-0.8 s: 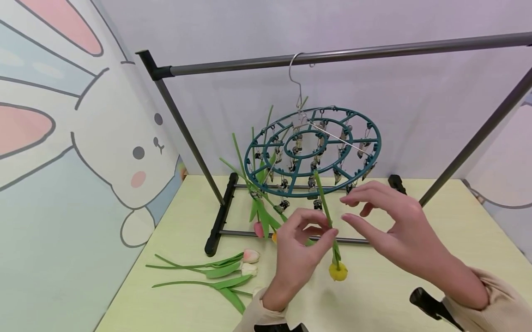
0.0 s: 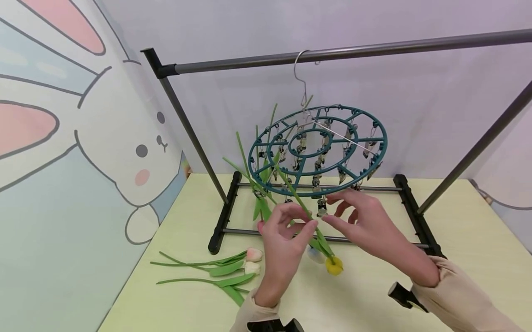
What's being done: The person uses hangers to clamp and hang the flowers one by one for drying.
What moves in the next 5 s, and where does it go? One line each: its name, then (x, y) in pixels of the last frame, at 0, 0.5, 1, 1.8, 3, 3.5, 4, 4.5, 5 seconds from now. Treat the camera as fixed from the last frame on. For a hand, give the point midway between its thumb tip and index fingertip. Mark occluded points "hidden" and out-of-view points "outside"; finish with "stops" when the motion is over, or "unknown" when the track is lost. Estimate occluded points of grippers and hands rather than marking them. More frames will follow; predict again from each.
yellow tulip: (312, 220) (311, 220) (313, 218) (313, 218) (291, 151) stops
round teal clip hanger: (316, 148) (317, 147) (317, 147) (318, 147) (316, 145) (313, 144) (310, 145) (309, 145) (305, 145)
left hand: (312, 219) (307, 214) (304, 210) (307, 214) (303, 230) (277, 234) (261, 244) (251, 250) (228, 254)
right hand: (327, 212) (322, 211) (333, 210) (332, 211) (370, 185) (323, 217) (310, 206) (333, 201) (367, 185)

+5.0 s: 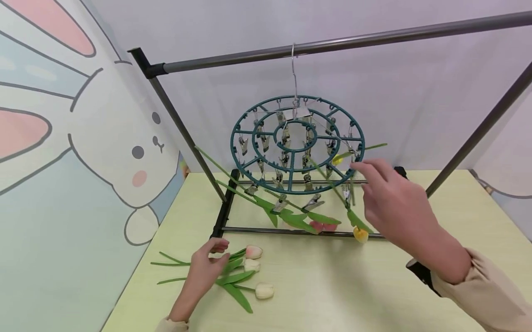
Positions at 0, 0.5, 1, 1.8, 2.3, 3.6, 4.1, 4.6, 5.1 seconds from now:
pale pink tulip: (211, 262) (211, 262) (210, 263) (208, 262) (207, 262) (203, 254) (200, 248) (203, 244) (209, 237)
left hand: (227, 253) (211, 266) (208, 270) (198, 270) (200, 270) (196, 260) (193, 253) (195, 247) (203, 240)
right hand: (362, 180) (316, 216) (275, 231) (297, 209) (306, 208) (314, 209) stops

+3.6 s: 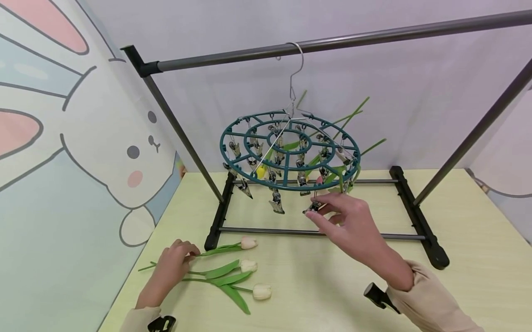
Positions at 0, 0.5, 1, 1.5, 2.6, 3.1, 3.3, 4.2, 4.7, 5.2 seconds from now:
pale pink tulip: (199, 255) (196, 250) (198, 246) (204, 239) (237, 234) (251, 235) (258, 235) (278, 233) stops
left hand: (192, 261) (190, 254) (191, 248) (199, 241) (229, 233) (239, 236) (249, 236) (280, 239) (266, 232) (268, 227)
right hand: (311, 210) (312, 210) (312, 211) (314, 210) (317, 207) (318, 220) (310, 228) (282, 241) (288, 238) (286, 239)

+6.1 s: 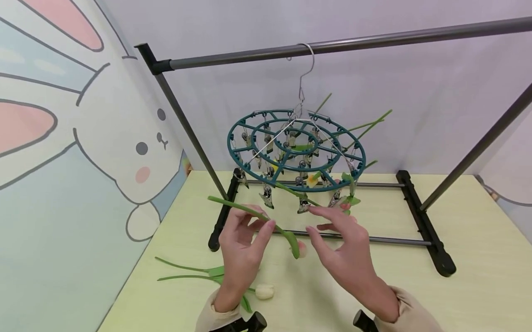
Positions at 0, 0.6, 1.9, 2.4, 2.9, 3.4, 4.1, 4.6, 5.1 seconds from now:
pale pink tulip: (274, 226) (264, 220) (283, 212) (294, 212) (297, 210) (296, 209) (322, 215) (329, 232) (318, 234)
left hand: (266, 221) (265, 219) (280, 214) (287, 212) (293, 212) (294, 212) (310, 222) (318, 228) (311, 232)
right hand: (310, 222) (305, 210) (320, 211) (327, 212) (328, 209) (327, 210) (340, 210) (333, 231) (303, 237)

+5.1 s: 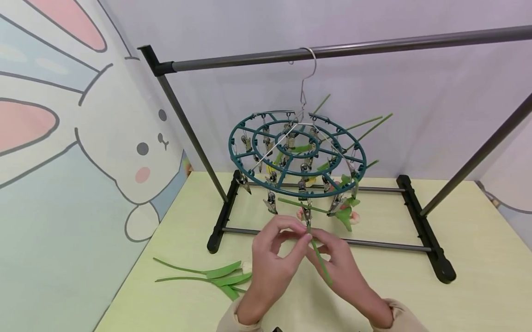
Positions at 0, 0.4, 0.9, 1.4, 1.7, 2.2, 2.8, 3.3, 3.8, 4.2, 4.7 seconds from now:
pale pink tulip: (312, 240) (363, 220) stops
left hand: (308, 236) (291, 235) (276, 235) (260, 240) (247, 243) (229, 253) (213, 273) (203, 278) (197, 277) (195, 279) (193, 279)
right hand: (301, 241) (295, 230) (299, 225) (299, 216) (299, 212) (297, 205) (296, 200) (296, 202) (302, 201) (304, 203) (308, 204)

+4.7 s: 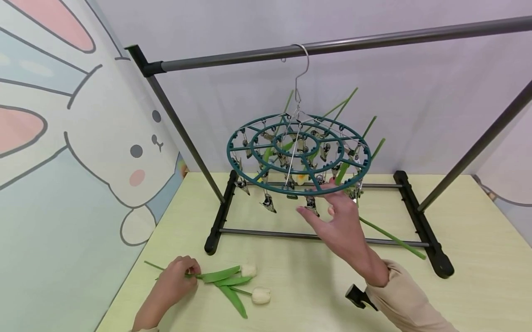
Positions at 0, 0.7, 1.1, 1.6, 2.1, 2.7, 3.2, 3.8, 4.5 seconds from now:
white tulip: (201, 276) (192, 263) (195, 261) (198, 263) (197, 270) (194, 292) hidden hidden hidden
left hand: (191, 282) (192, 270) (196, 266) (202, 263) (210, 261) (219, 262) (233, 266) (245, 263) (253, 265)
right hand: (304, 204) (305, 205) (307, 208) (312, 208) (319, 208) (326, 206) (325, 209) (322, 217) (306, 234)

